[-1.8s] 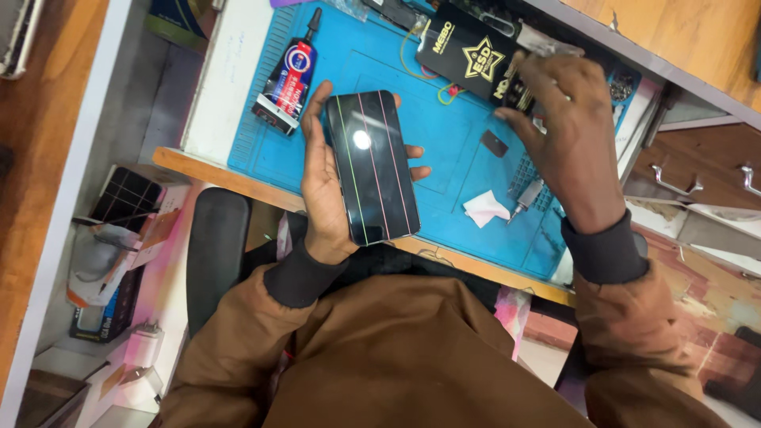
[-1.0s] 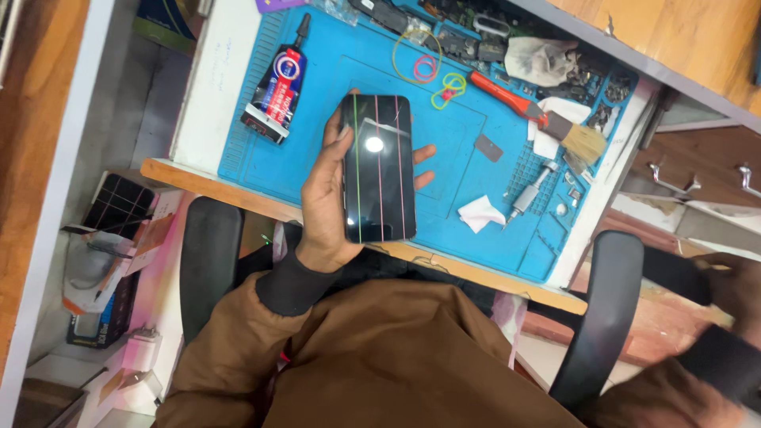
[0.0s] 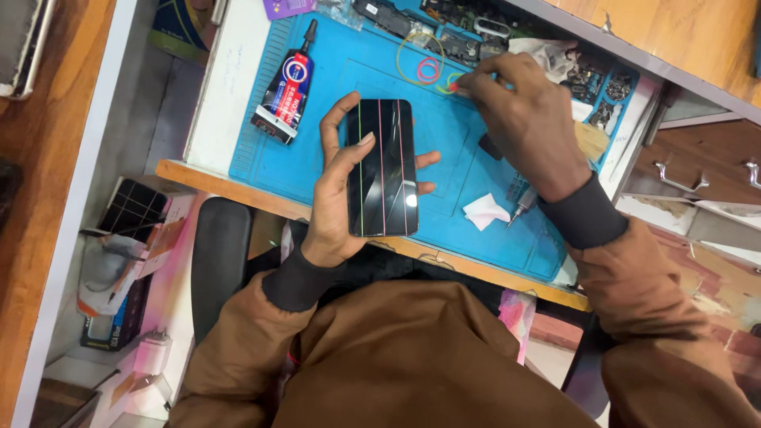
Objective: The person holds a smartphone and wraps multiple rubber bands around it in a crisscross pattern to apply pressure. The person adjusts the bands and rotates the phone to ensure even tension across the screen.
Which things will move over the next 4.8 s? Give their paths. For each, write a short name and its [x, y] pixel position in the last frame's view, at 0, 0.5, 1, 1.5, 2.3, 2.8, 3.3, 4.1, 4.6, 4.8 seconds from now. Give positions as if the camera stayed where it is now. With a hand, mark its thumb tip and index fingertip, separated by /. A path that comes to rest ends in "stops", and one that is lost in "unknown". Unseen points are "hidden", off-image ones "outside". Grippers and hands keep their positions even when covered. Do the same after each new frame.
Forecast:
black smartphone: [382, 168] [386, 167] [386, 162] [463, 223] [398, 212] [462, 191] [458, 279] [459, 274] [420, 267] [419, 257]
green rubber band: [445, 87] [422, 152] [498, 208] [518, 217] [536, 250] [526, 205] [532, 225] [476, 274] [446, 242] [442, 227]
left hand: [367, 141]/[360, 93] [415, 164]/[412, 145] [417, 185]/[404, 195] [468, 244]/[478, 157] [402, 184]/[423, 127] [455, 205]/[445, 132] [455, 297]/[494, 274] [445, 311]/[461, 251] [432, 276]/[433, 219] [431, 260]/[429, 205]
right hand: [473, 91]/[467, 85] [447, 158]/[444, 147] [527, 233]/[499, 223] [509, 269]/[503, 171] [641, 343]/[578, 311] [623, 213]/[644, 83] [501, 204]/[464, 143] [470, 306]/[436, 230] [498, 230]/[468, 220] [522, 188]/[480, 197]

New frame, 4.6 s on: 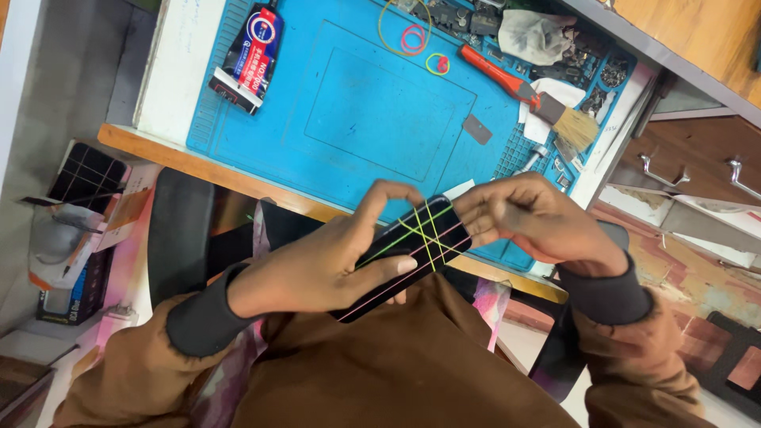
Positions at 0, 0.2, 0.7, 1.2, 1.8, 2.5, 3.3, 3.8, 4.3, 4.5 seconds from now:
black smartphone: [398, 258] [397, 249] [392, 238] [394, 231] [384, 231] [385, 231] [372, 212] [365, 177] [376, 147] [376, 148]
green rubber band: [426, 234] [422, 218] [420, 198] [420, 198] [410, 196] [411, 196] [386, 168] [370, 128] [376, 97] [377, 100]
green rubber band: [438, 64] [438, 64] [438, 64] [438, 64] [438, 64] [438, 64] [438, 64] [460, 46] [464, 88] [447, 95]
red rubber band: [442, 64] [442, 64] [442, 64] [442, 64] [442, 64] [442, 64] [442, 64] [461, 56] [461, 99] [447, 103]
left hand: [410, 269]/[414, 208] [409, 252]/[411, 192] [403, 221]/[400, 171] [402, 214]/[403, 150] [391, 212]/[394, 149] [392, 213]/[396, 147] [372, 192]/[351, 120] [363, 175]/[322, 92] [408, 156]/[417, 132] [413, 154]/[420, 133]
right hand: [482, 221]/[452, 208] [510, 177]/[465, 185] [455, 218]/[451, 168] [479, 198]/[466, 153] [458, 202]/[458, 146] [465, 196]/[453, 149] [451, 99]/[448, 77] [467, 54]/[471, 42] [477, 92]/[464, 96] [465, 101]/[457, 98]

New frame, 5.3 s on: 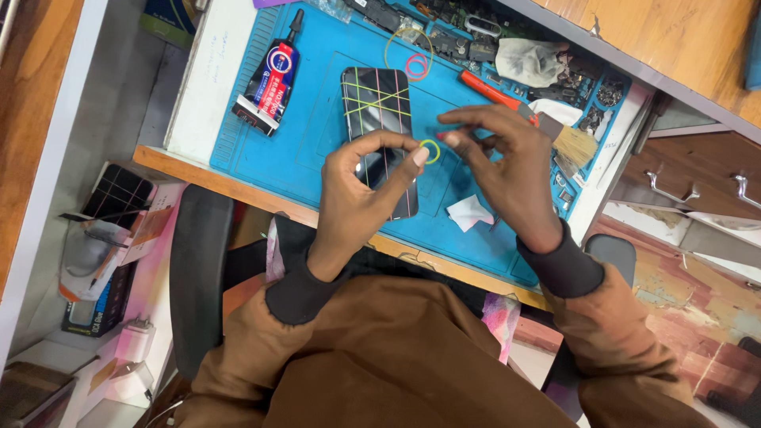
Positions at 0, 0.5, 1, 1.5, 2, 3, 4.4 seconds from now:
black smartphone: [380, 140] [336, 111] [362, 141] [416, 164] [425, 229] [444, 224] [435, 236]
green rubber band: [377, 101] [326, 80] [349, 103] [378, 141] [390, 185] [421, 307] hidden
green rubber band: [428, 151] [438, 200] [532, 199] [495, 208] [473, 223] [549, 207] [472, 229]
red rubber band: [441, 136] [451, 118] stops
left hand: [423, 155]/[419, 154] [385, 157]/[370, 150] [394, 180]/[402, 172] [452, 250]/[374, 179] [423, 224]/[500, 233] [477, 259]/[443, 163] [429, 255]/[467, 191]
right hand: [456, 140]/[453, 125] [465, 235]/[450, 207] [486, 250]/[496, 126] [467, 218]/[484, 176] [461, 263]/[454, 201] [622, 219]/[701, 127] [502, 250]/[468, 209]

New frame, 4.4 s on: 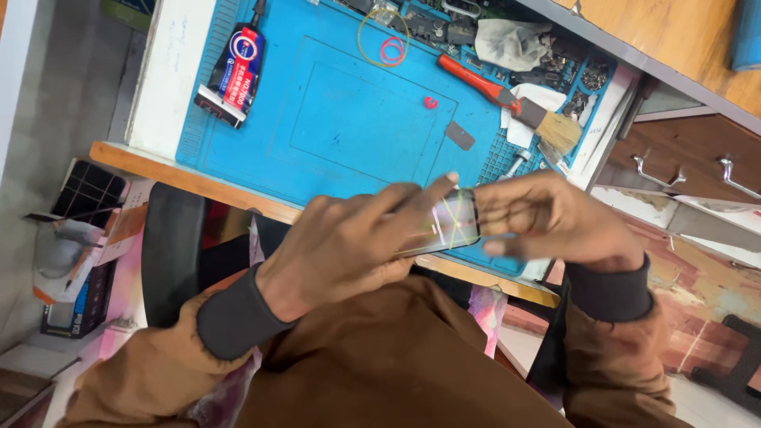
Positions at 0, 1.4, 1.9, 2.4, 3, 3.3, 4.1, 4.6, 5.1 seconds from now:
black smartphone: [416, 229] [403, 266] [403, 288] [403, 281] [407, 281] [398, 263] [359, 213] [369, 210] [352, 201]
green rubber band: hidden [351, 310] [320, 328] [325, 325] [327, 322] [331, 325] [355, 272] [358, 264] [348, 255]
green rubber band: [454, 221] [427, 249] [434, 278] [432, 268] [430, 270] [419, 245] [361, 155] [376, 158] [352, 141]
red rubber band: [430, 102] [430, 102] [430, 102] [430, 102] [430, 102] [430, 102] [439, 138] [423, 140] [405, 127]
left hand: [411, 249]/[447, 182] [352, 290]/[459, 235] [379, 329]/[453, 242] [383, 320]/[449, 242] [381, 321]/[447, 239] [383, 301]/[433, 205] [371, 224]/[416, 148] [377, 207]/[413, 148] [305, 151]/[398, 135]
right hand: [487, 241]/[452, 199] [488, 233]/[508, 204] [483, 255]/[500, 222] [473, 241]/[492, 215] [471, 257]/[490, 223] [464, 192]/[469, 165] [447, 146]/[451, 138] [436, 143]/[434, 136] [411, 64]/[407, 48]

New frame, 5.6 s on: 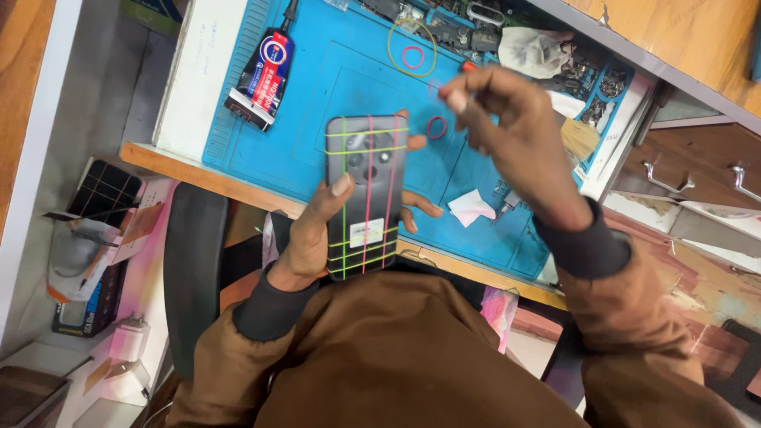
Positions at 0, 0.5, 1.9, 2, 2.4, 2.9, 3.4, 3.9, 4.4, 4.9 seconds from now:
black smartphone: [365, 196] [392, 209] [422, 238] [417, 237] [414, 235] [427, 187] [462, 169] [470, 175] [443, 241] [427, 180]
green rubber band: [363, 252] [384, 266] hidden hidden hidden [378, 234] [416, 231] [414, 222] [393, 216] [374, 211]
green rubber band: [366, 143] [400, 149] [470, 212] [478, 220] [481, 232] [460, 135] [483, 121] [491, 181] [498, 232] [475, 157]
pink rubber band: [438, 89] [459, 149] [459, 237] [463, 238] [439, 250] [591, 246] [576, 233] [569, 217] [495, 198] [439, 183]
left hand: [342, 179]/[397, 125] [358, 176]/[443, 150] [428, 253]/[503, 199] [384, 267]/[457, 196] [386, 221]/[425, 199] [436, 251]/[428, 173] [493, 235]/[428, 145] [482, 223]/[444, 169] [417, 260]/[463, 230] [406, 235]/[431, 136]
right hand: [450, 99]/[443, 101] [473, 154]/[467, 149] [449, 269]/[430, 215] [448, 259]/[439, 201] [445, 296]/[423, 206] [713, 350]/[683, 302] [625, 304]/outside [513, 232]/[601, 134] [483, 275]/[441, 218] [477, 187]/[485, 130]

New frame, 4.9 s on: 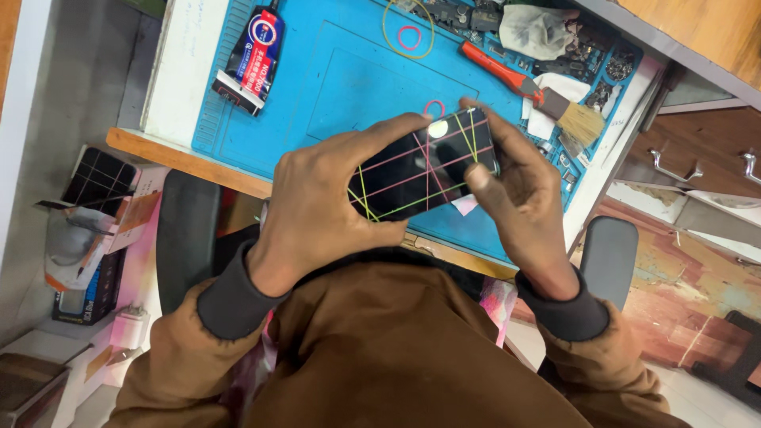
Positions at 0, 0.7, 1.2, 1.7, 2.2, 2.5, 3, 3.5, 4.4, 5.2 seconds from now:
black smartphone: [419, 166] [416, 168] [419, 161] [422, 154] [381, 111] [371, 105] [338, 77] [402, 123] [406, 97] [431, 249]
green rubber band: [363, 199] [352, 194] [363, 193] [364, 184] [340, 152] [335, 149] [309, 135] [356, 170] [432, 171] [485, 261]
green rubber band: [468, 141] [472, 152] [466, 141] [470, 133] [408, 86] [396, 78] [350, 33] [440, 76] [394, 41] hidden
pink rubber band: [430, 169] [425, 168] [425, 162] [426, 155] [384, 112] [373, 107] [385, 116] [398, 127] [408, 104] [398, 248]
pink rubber band: [409, 38] [409, 38] [409, 38] [409, 38] [409, 38] [409, 38] hidden hidden [487, 155] [519, 215]
left hand: [397, 223]/[420, 119] [407, 235]/[421, 117] [416, 222]/[422, 110] [415, 218]/[422, 106] [391, 162]/[349, 78] [386, 154]/[337, 76] [366, 137]/[330, 87] [402, 198]/[408, 119] [405, 158]/[406, 120] [377, 280]/[433, 197]
right hand: [471, 173]/[480, 114] [451, 206]/[472, 113] [437, 203]/[476, 101] [445, 204]/[479, 102] [461, 127]/[467, 67] [450, 74]/[437, 53] [426, 58]/[414, 38] [435, 130]/[432, 100] [435, 209]/[479, 129] [504, 250]/[488, 210]

